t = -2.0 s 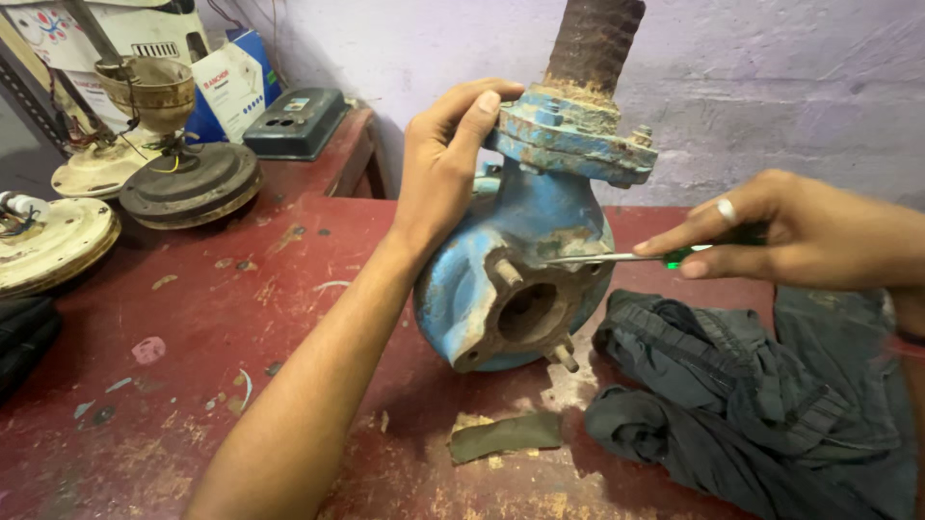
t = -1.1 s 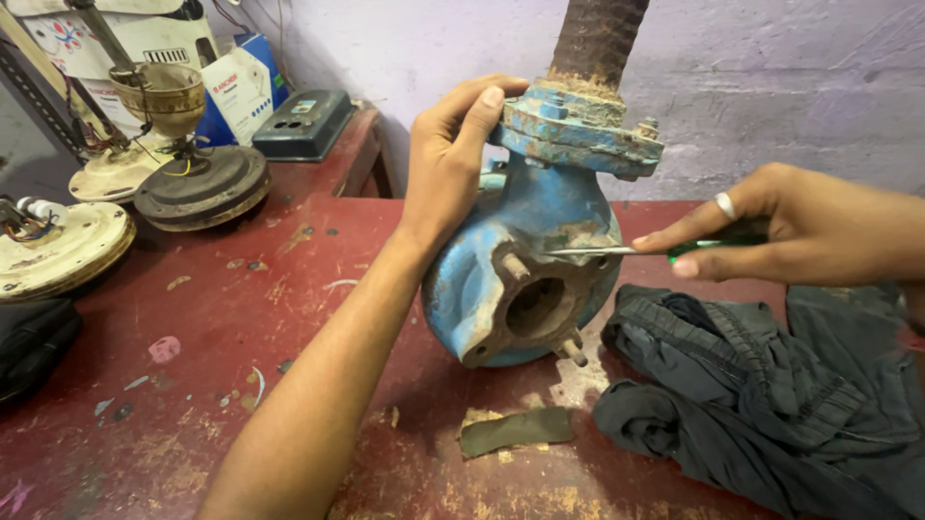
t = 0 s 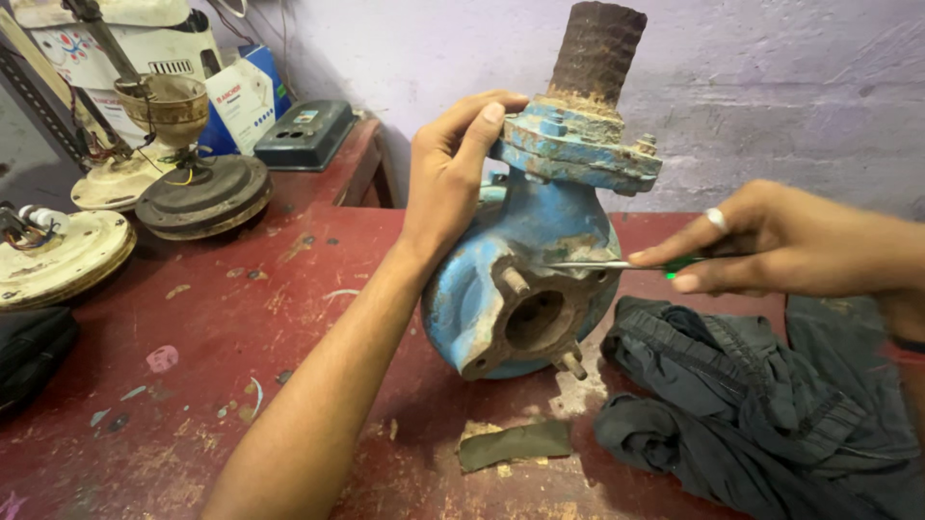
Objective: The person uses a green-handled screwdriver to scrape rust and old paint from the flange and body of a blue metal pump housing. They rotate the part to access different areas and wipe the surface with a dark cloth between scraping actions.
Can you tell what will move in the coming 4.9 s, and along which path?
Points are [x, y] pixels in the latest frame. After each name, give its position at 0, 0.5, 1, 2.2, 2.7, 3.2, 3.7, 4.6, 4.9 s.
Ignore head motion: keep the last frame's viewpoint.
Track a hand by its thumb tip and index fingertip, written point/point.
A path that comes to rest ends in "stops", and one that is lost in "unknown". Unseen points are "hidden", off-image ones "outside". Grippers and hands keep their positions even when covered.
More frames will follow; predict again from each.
right hand: [685, 291]/[658, 269] [681, 298]/[642, 278] [691, 293]/[658, 273] [690, 294]/[655, 274] [679, 299]/[637, 280] [687, 296]/[653, 270] [679, 300]/[643, 276] [678, 299]/[646, 273] [677, 299]/[636, 275]

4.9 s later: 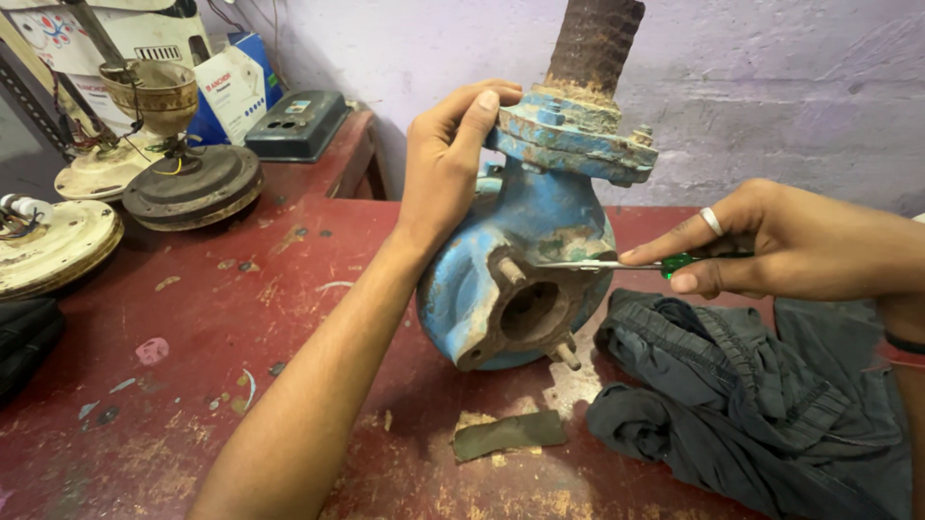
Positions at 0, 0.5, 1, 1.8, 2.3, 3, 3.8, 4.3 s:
green-handled screwdriver: [672, 264] [661, 264] [675, 254] [662, 257] [673, 257] [610, 133] [598, 147] [694, 190]
left hand: [488, 96]/[515, 96] [491, 96]/[515, 96] [491, 98]/[516, 99] [489, 97]/[515, 97] [490, 97]/[516, 98] [494, 95]/[520, 96] [511, 93]/[526, 79] [520, 98]/[525, 92]
right hand: [673, 291]/[632, 268] [667, 291]/[624, 264] [676, 279]/[642, 256] [676, 283]/[641, 263] [684, 297]/[637, 252] [597, 98]/[632, 3] [563, 196]/[561, 188] [694, 193]/[688, 181]

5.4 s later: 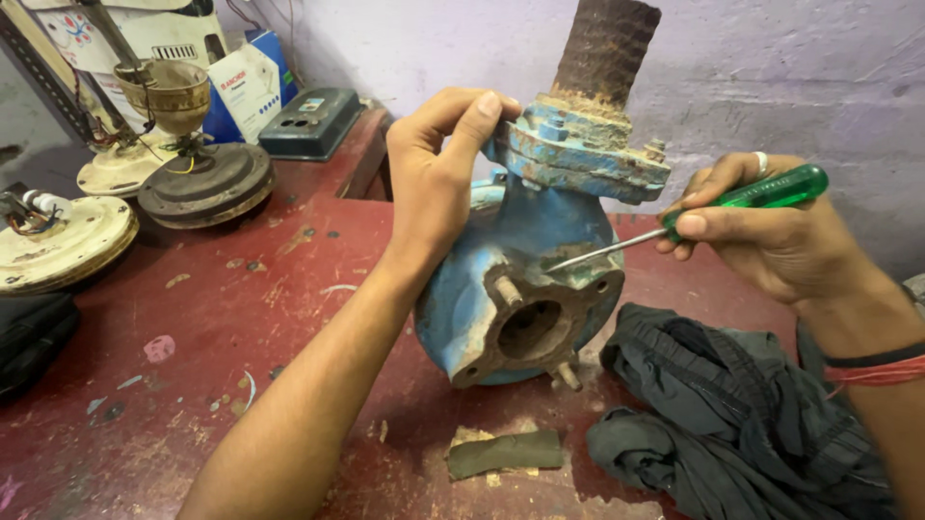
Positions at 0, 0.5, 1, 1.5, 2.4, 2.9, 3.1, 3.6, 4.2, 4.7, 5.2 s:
green-handled screwdriver: [687, 221] [681, 223] [687, 224] [695, 223] [691, 226] [688, 228] [697, 225] [688, 229] [695, 228] [716, 216] [692, 226]
right hand: [687, 226]/[694, 220] [689, 231]/[695, 221] [695, 213]/[710, 223] [692, 218]/[704, 219] [704, 229]/[713, 223] [708, 228]/[722, 219] [701, 233]/[714, 226] [716, 223]/[729, 222] stops

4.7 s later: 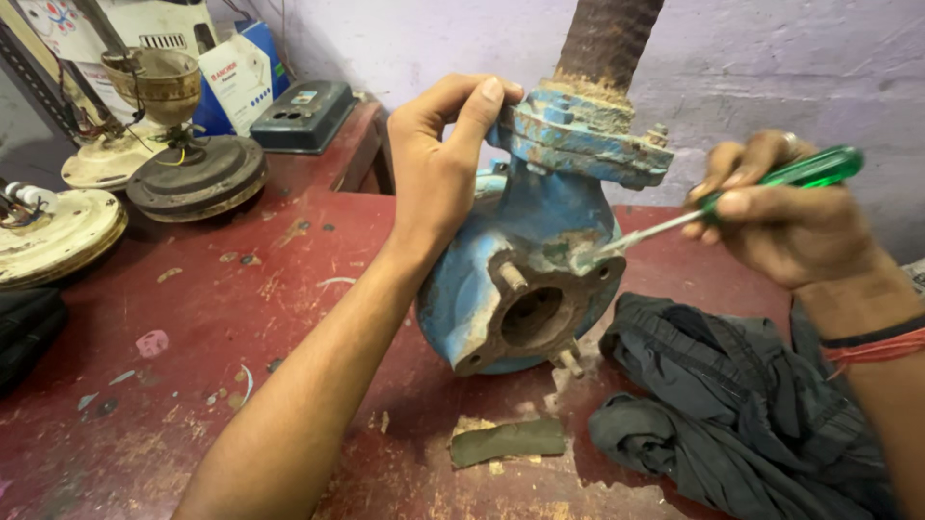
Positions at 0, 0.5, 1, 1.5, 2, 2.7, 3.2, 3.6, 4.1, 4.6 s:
green-handled screwdriver: [717, 205] [693, 215] [694, 216] [731, 204] [754, 207] [757, 222] [751, 233] [755, 228] [756, 231] [674, 265]
right hand: [716, 209]/[731, 209] [716, 211]/[729, 208] [713, 203]/[726, 208] [729, 206]/[742, 205] [721, 205]/[745, 219] [708, 206]/[747, 231] [694, 226]/[741, 247] [696, 213]/[747, 238] [699, 222]/[737, 242] [614, 291]/[643, 296]

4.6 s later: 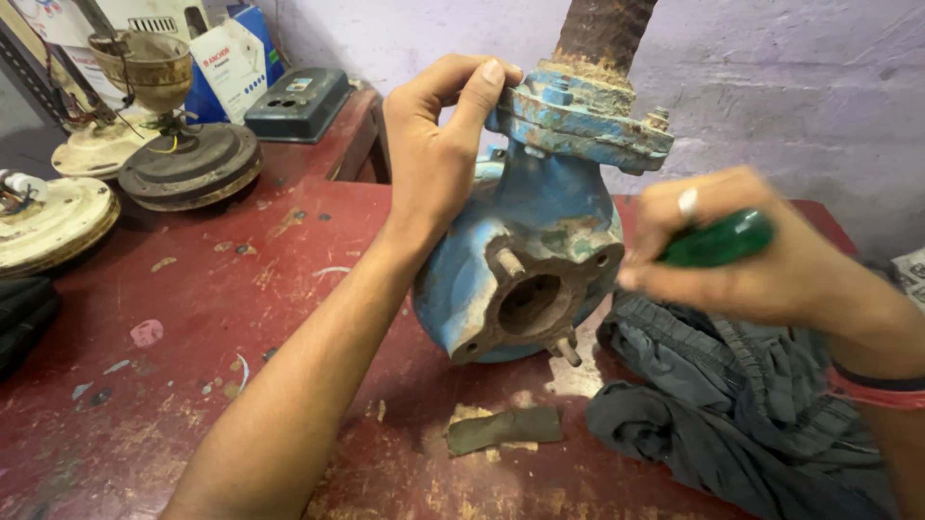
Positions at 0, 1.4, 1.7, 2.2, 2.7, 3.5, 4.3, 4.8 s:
green-handled screwdriver: [676, 251] [759, 188] [749, 203] [739, 207] [693, 234] [677, 294] [690, 299] [712, 235]
left hand: [496, 70]/[515, 79] [585, 142]/[592, 81] [582, 139]/[584, 80] [494, 70]/[510, 66] [491, 79]/[505, 72] stops
right hand: [615, 279]/[644, 283] [653, 230]/[652, 218] [638, 239]/[646, 229] [630, 239]/[643, 231] [608, 248]/[617, 248] [590, 286]/[581, 274] [592, 279]/[605, 271] [607, 251]/[609, 242]

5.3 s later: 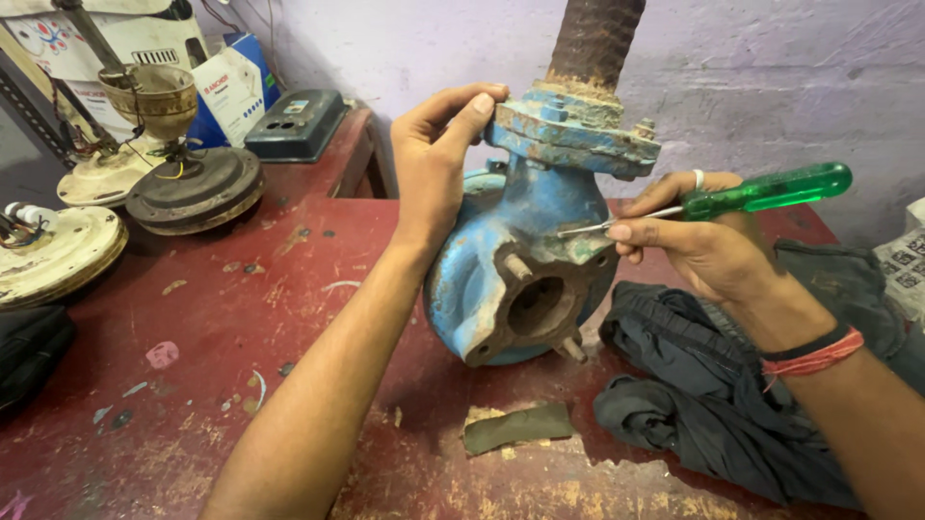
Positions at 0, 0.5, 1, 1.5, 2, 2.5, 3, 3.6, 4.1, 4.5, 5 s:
green-handled screwdriver: [702, 207] [721, 207] [781, 207] [698, 120] [391, 112] [447, 114] [459, 116] [484, 138] [441, 114] [445, 112] [438, 99]
left hand: [487, 100]/[501, 90] [489, 96]/[503, 86] [640, 241]/[647, 208] [646, 259]/[649, 252] [466, 166]/[467, 158] [494, 179]/[491, 184] [506, 194]/[500, 193] [521, 212]/[518, 205] [502, 189]/[499, 185] [494, 187]/[489, 181] [483, 179]/[482, 172]
right hand: [636, 224]/[638, 214] [631, 221]/[636, 218] [674, 193]/[667, 228] [897, 148]/[762, 203] [659, 189]/[666, 211] [638, 199]/[647, 220] [636, 204]/[645, 226] [634, 207]/[641, 226] [633, 211]/[640, 229] stops

